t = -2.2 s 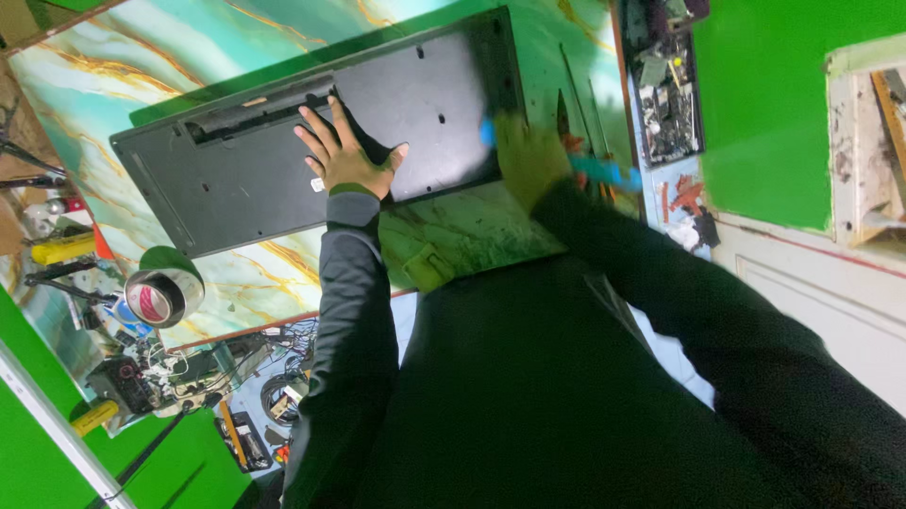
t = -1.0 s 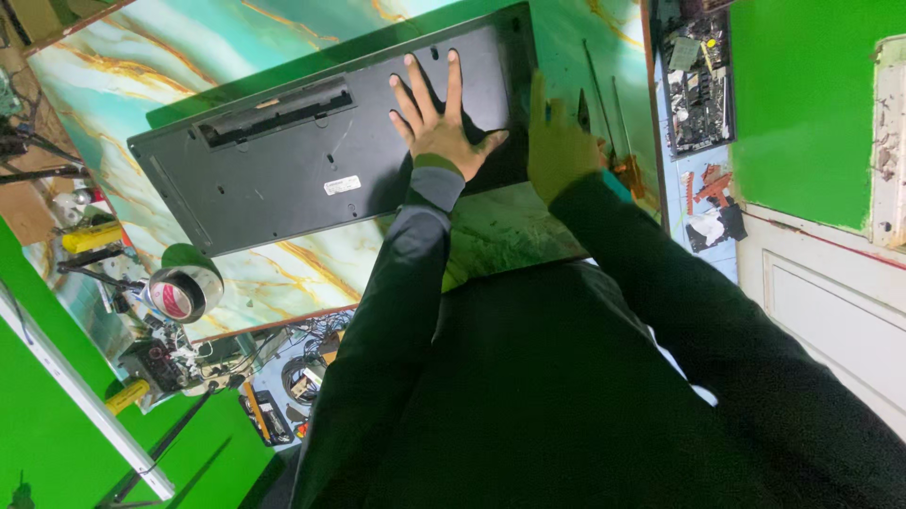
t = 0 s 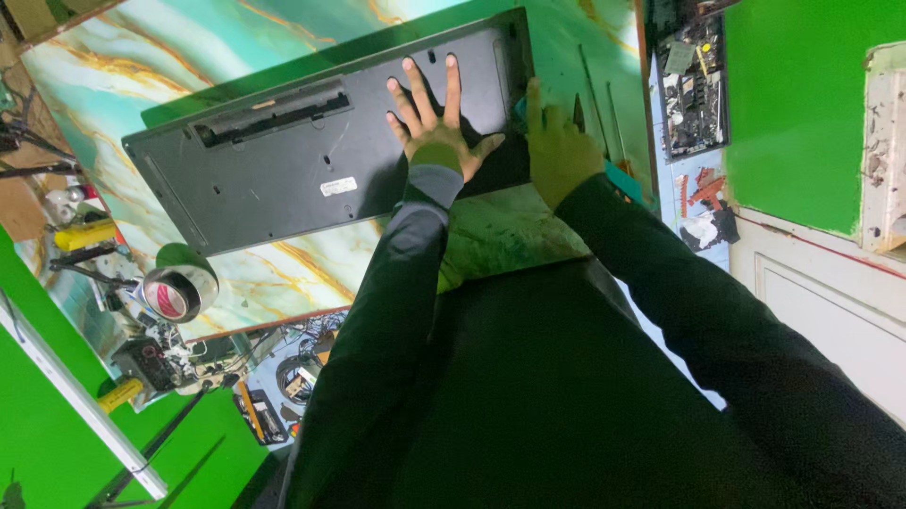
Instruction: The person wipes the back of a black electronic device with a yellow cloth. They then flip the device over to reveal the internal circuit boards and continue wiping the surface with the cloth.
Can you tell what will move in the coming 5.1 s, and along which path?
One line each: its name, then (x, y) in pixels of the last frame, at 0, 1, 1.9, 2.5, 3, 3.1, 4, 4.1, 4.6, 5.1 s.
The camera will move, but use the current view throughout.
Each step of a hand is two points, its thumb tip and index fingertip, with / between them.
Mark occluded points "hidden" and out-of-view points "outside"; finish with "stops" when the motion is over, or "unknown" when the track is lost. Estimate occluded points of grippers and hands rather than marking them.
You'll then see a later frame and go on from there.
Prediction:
blue-handled brush: (580, 153) (592, 134) (599, 152) (594, 197) (608, 112) (615, 148) (548, 150) (558, 146) (570, 97) (511, 85)
left hand: (504, 141)/(449, 56) (506, 163)/(482, 94) (510, 173)/(486, 97) (510, 175)/(486, 96) (510, 173)/(458, 95) (511, 175)/(454, 94) (414, 162)/(397, 115) (404, 167)/(391, 132) (398, 173)/(393, 180) (355, 176)/(340, 160)
right hand: (539, 136)/(543, 79) (544, 136)/(548, 103) (542, 172)/(561, 104) (549, 178)/(557, 130) (558, 125)/(532, 77) (558, 152)/(529, 113) (485, 164)/(464, 140) (482, 154)/(499, 145) (496, 100)/(509, 75) (455, 97)/(433, 46)

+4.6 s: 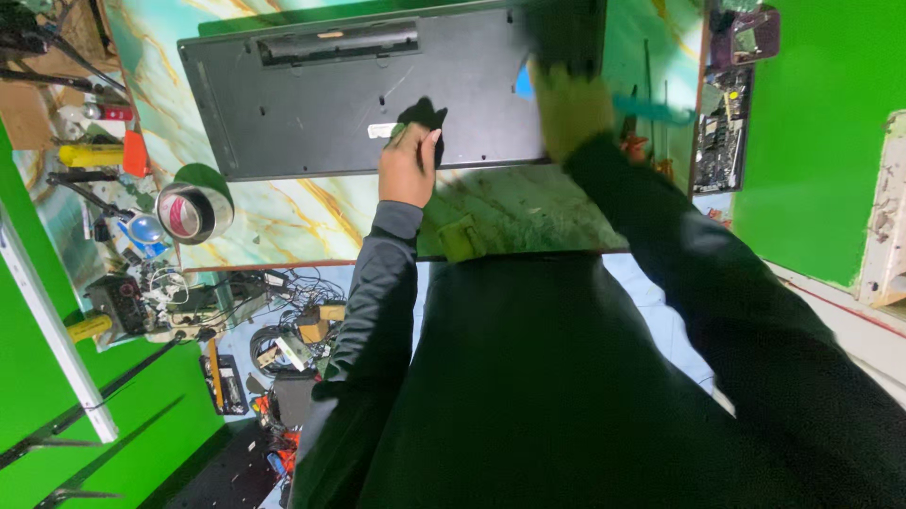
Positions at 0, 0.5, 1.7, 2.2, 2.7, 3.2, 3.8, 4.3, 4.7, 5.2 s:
blue-handled brush: (604, 100) (556, 71) (530, 113) (492, 168) (474, 190) (532, 193) (534, 185) (578, 180) (585, 178) (592, 168)
left hand: (435, 131)/(427, 139) (391, 130)/(381, 111) (372, 173)/(349, 98) (387, 183)/(350, 101) (401, 172)/(349, 100) (435, 187)/(425, 136) (466, 181)/(451, 129) (505, 164)/(475, 117) (521, 163)/(477, 116) (480, 177)/(485, 129)
right hand: (535, 91)/(552, 70) (501, 74)/(491, 21) (480, 112)/(488, 117) (449, 166)/(446, 149) (440, 187)/(429, 166) (498, 183)/(501, 159) (498, 173)/(481, 159) (541, 158)/(534, 140) (545, 157)/(538, 138) (542, 149)/(535, 121)

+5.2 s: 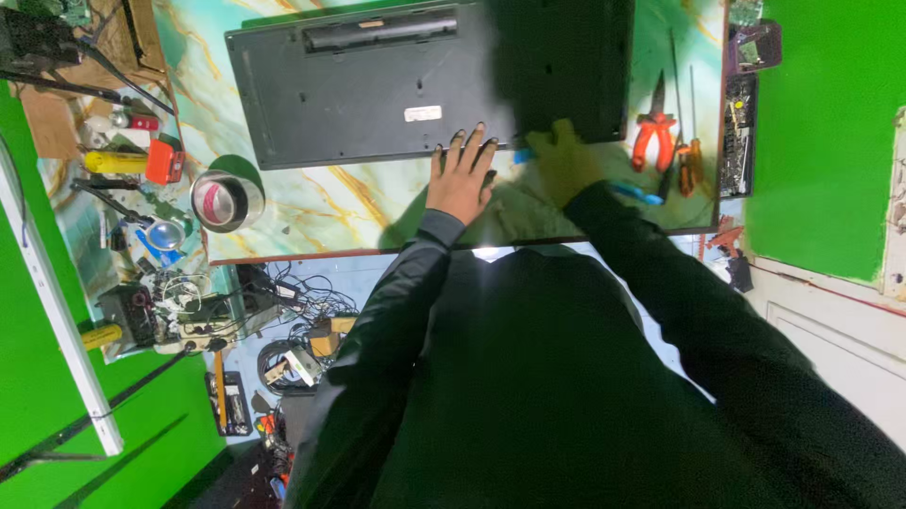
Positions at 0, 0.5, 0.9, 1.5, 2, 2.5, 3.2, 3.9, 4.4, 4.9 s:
blue-handled brush: (589, 177) (529, 194) (467, 198) (434, 211) (410, 219) (381, 213) (354, 219) stops
yellow sponge cloth: (484, 230) (484, 230) (484, 230) (484, 230) (484, 230) (484, 230) (506, 215) (485, 167) (363, 171) (296, 160)
left hand: (484, 189)/(487, 143) (372, 190)/(369, 153) (321, 188)/(313, 152) (303, 188)/(301, 151) (295, 188)/(290, 171) (318, 189)/(324, 190) (489, 228)/(493, 185) (464, 186)/(456, 137) (339, 179)/(337, 168) (269, 169)/(266, 141)
right hand: (540, 161)/(533, 136) (471, 190)/(469, 158) (402, 184)/(399, 163) (333, 195)/(318, 177) (362, 217)/(342, 209) (366, 191)/(373, 196) (505, 221)/(525, 206) (490, 164)/(487, 137) (388, 174)/(391, 175) (308, 177)/(304, 142)

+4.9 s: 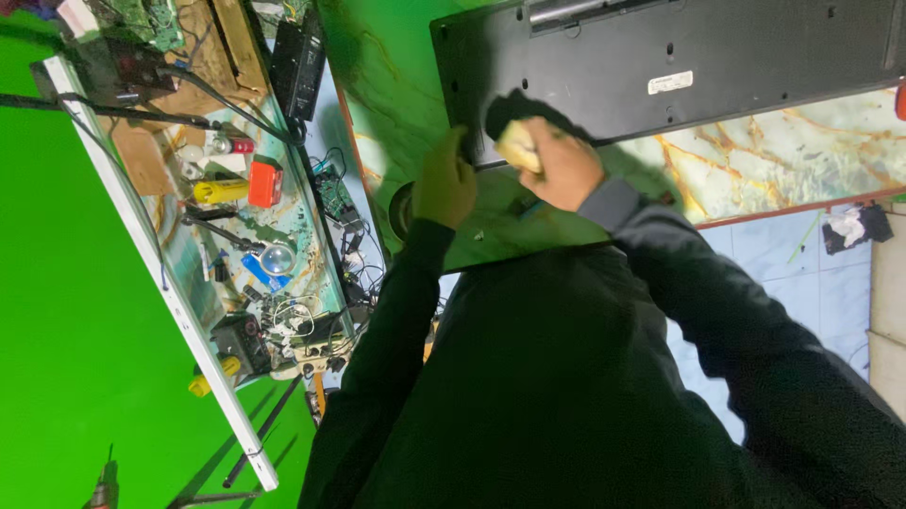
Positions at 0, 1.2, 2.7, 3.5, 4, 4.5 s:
yellow sponge cloth: (521, 146) (520, 200) (466, 137) (504, 209) (457, 77) (438, 42)
left hand: (464, 160)/(460, 126) (442, 123)/(453, 103) (429, 119)/(452, 104) (435, 112)/(468, 98) (467, 129)/(471, 115) (498, 130)/(474, 127)
right hand: (524, 165)/(526, 123) (525, 193)/(508, 170) (479, 146)/(465, 136) (517, 229)/(494, 198) (480, 103)/(467, 71) (463, 60)/(448, 47)

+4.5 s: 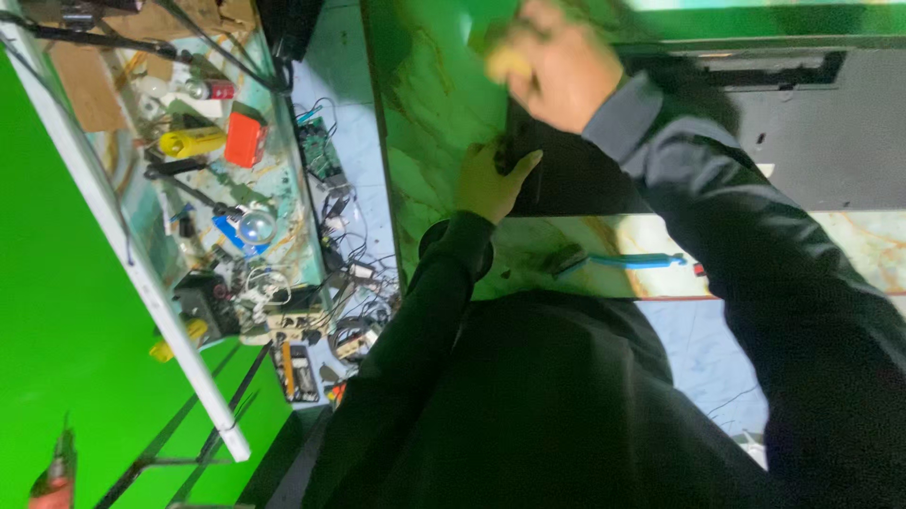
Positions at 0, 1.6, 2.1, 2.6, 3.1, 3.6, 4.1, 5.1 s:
yellow sponge cloth: (505, 54) hidden (525, 234) (563, 82) (554, 180) (568, 120) (559, 172) (603, 58)
left hand: (541, 154)/(510, 139) (517, 148)/(485, 103) (484, 127)/(475, 101) (502, 135)/(482, 110) (493, 130)/(474, 110) (486, 128)/(471, 106) (484, 126)/(468, 108) (489, 121)/(470, 86)

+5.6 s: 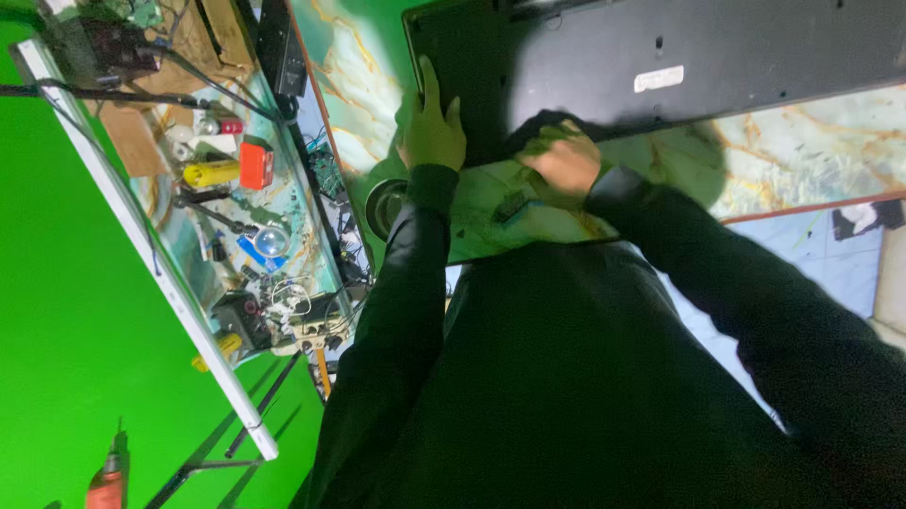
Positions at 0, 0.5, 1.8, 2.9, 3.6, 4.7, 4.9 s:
yellow sponge cloth: (532, 167) (519, 132) (538, 128) (526, 85) (541, 88) (560, 160) (578, 88)
left hand: (455, 103)/(419, 61) (451, 106)/(417, 66) (492, 111)/(482, 56) (502, 146)/(476, 54) (505, 135)/(481, 60) (551, 171)/(518, 69) (564, 153)/(545, 64)
right hand: (524, 176)/(516, 157) (536, 159)/(523, 129) (559, 130)/(545, 115) (549, 105)/(547, 94) (557, 107)/(540, 73) (574, 169)/(561, 156) (606, 106)/(588, 79)

